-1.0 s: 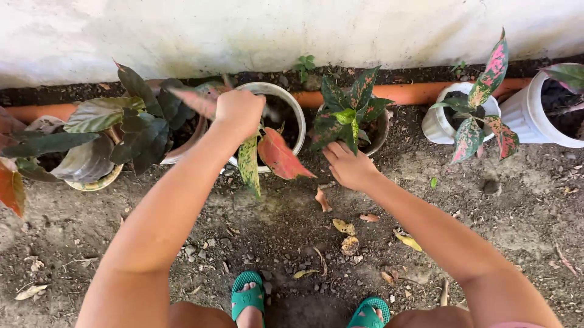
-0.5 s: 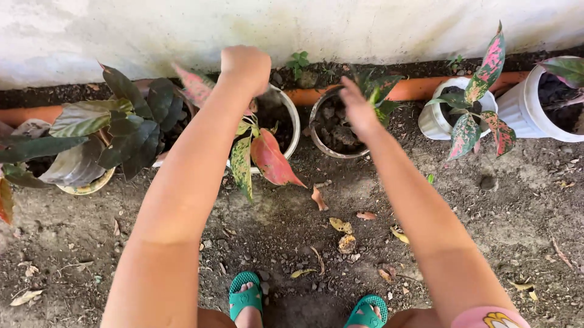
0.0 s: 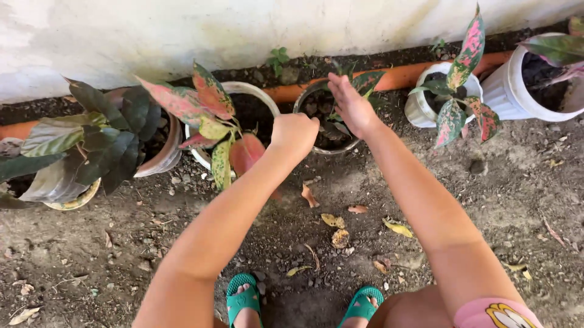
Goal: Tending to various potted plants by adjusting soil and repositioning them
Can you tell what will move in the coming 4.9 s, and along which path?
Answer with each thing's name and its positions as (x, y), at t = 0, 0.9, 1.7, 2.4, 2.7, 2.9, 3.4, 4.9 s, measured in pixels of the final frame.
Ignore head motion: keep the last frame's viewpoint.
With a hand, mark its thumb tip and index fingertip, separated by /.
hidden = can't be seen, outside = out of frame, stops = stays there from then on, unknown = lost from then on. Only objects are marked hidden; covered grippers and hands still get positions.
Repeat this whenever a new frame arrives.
dark green plant in a gray pot: (347, 105) (353, 105) (351, 104) (347, 108) (337, 107) (332, 111) (313, 130) (318, 129)
left hand: (304, 127)/(306, 131) (304, 115)/(303, 123) (306, 117)/(306, 124) (296, 104)/(295, 110) (296, 116)/(297, 120) (294, 117)/(293, 121) (284, 79)/(282, 74) (347, 112)/(342, 121)
right hand: (347, 73)/(331, 72) (348, 80)/(330, 82) (350, 75)/(330, 78) (358, 82)/(336, 84) (371, 77)/(343, 78) (401, 69)/(376, 60) (313, 122)/(310, 113) (336, 154)/(353, 128)

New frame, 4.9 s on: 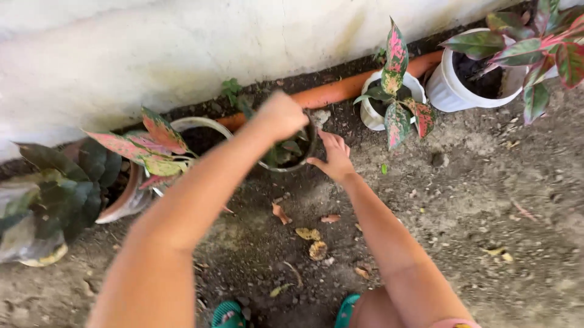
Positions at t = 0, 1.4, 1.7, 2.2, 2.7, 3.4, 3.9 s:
small dark knife: hidden (265, 255) (291, 237) (332, 209) (293, 238) (326, 276) (332, 283)
dark green plant in a gray pot: (283, 144) (262, 151) (271, 151) (269, 158) stops
left hand: (303, 125)/(299, 135) (259, 274)/(268, 251) (283, 248)/(285, 238) (315, 237)/(317, 211) (290, 270)/(280, 240) (335, 292)/(318, 270) (339, 294)/(323, 273)
right hand: (307, 165)/(320, 134) (284, 170)/(264, 151) (283, 183)/(279, 165) (398, 208)/(394, 200) (392, 159)/(388, 143) (402, 143)/(397, 140) (374, 169)/(380, 162)

